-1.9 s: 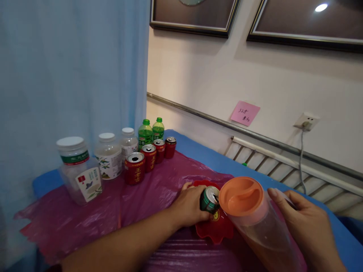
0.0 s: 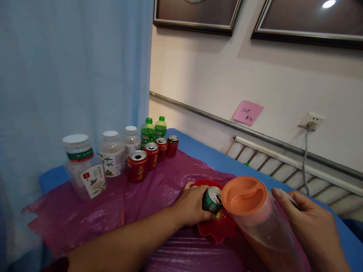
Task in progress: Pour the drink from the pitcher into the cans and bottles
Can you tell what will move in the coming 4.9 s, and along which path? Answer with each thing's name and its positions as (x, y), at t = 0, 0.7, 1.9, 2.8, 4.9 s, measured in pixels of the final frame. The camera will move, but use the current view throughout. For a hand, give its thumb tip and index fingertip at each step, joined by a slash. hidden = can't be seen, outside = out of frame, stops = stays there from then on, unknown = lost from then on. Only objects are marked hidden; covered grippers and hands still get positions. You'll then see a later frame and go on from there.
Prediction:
left hand: (217, 221)/(215, 197) (217, 222)/(216, 196) (217, 222)/(216, 196) (218, 222)/(216, 197) (213, 203)/(213, 181)

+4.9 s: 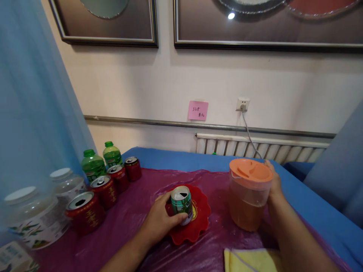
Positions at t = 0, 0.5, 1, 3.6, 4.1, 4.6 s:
green can: (181, 204) (181, 201) (180, 197) (260, 164) (265, 162) hidden

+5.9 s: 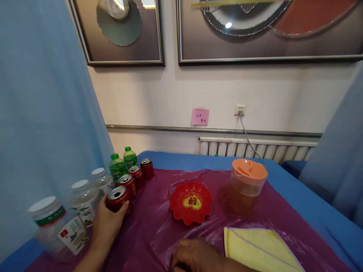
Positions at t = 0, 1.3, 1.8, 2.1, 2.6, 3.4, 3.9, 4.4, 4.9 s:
clear pitcher with orange lid: (246, 187) (246, 187) (246, 187) (242, 181) (229, 173) (228, 183) (226, 187) stops
red can with gold lettering: (118, 202) (190, 184) (190, 185) (192, 187) (190, 189) (191, 192) (192, 193) stops
left hand: (128, 197)/(111, 194) (194, 190)/(187, 178) (193, 191)/(186, 179) (194, 194)/(189, 180) (193, 197)/(188, 182) (195, 203)/(191, 186) (196, 206)/(192, 187) (198, 208)/(193, 190) (199, 210)/(194, 191)
right hand: outside (264, 189)/(266, 184) (253, 165)/(250, 166) (256, 162)/(253, 166) (247, 150)/(246, 160) (234, 159)/(242, 172) (229, 163)/(240, 175) (227, 165)/(238, 176) (227, 166)/(238, 177)

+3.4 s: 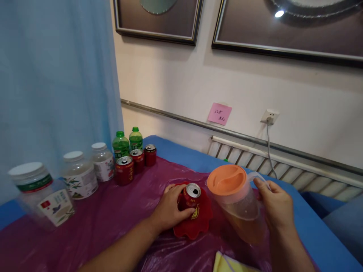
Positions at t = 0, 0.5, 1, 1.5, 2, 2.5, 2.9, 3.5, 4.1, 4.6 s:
clear pitcher with orange lid: (238, 202) (235, 206) (235, 208) (235, 209) stops
left hand: (191, 211)/(191, 188) (192, 215)/(193, 191) (193, 218)/(193, 194) (194, 219)/(193, 195) (194, 221)/(193, 196) (195, 222)/(194, 199) stops
right hand: (254, 177)/(261, 195) (247, 179)/(257, 197) (244, 181)/(253, 198) (243, 182)/(253, 199) stops

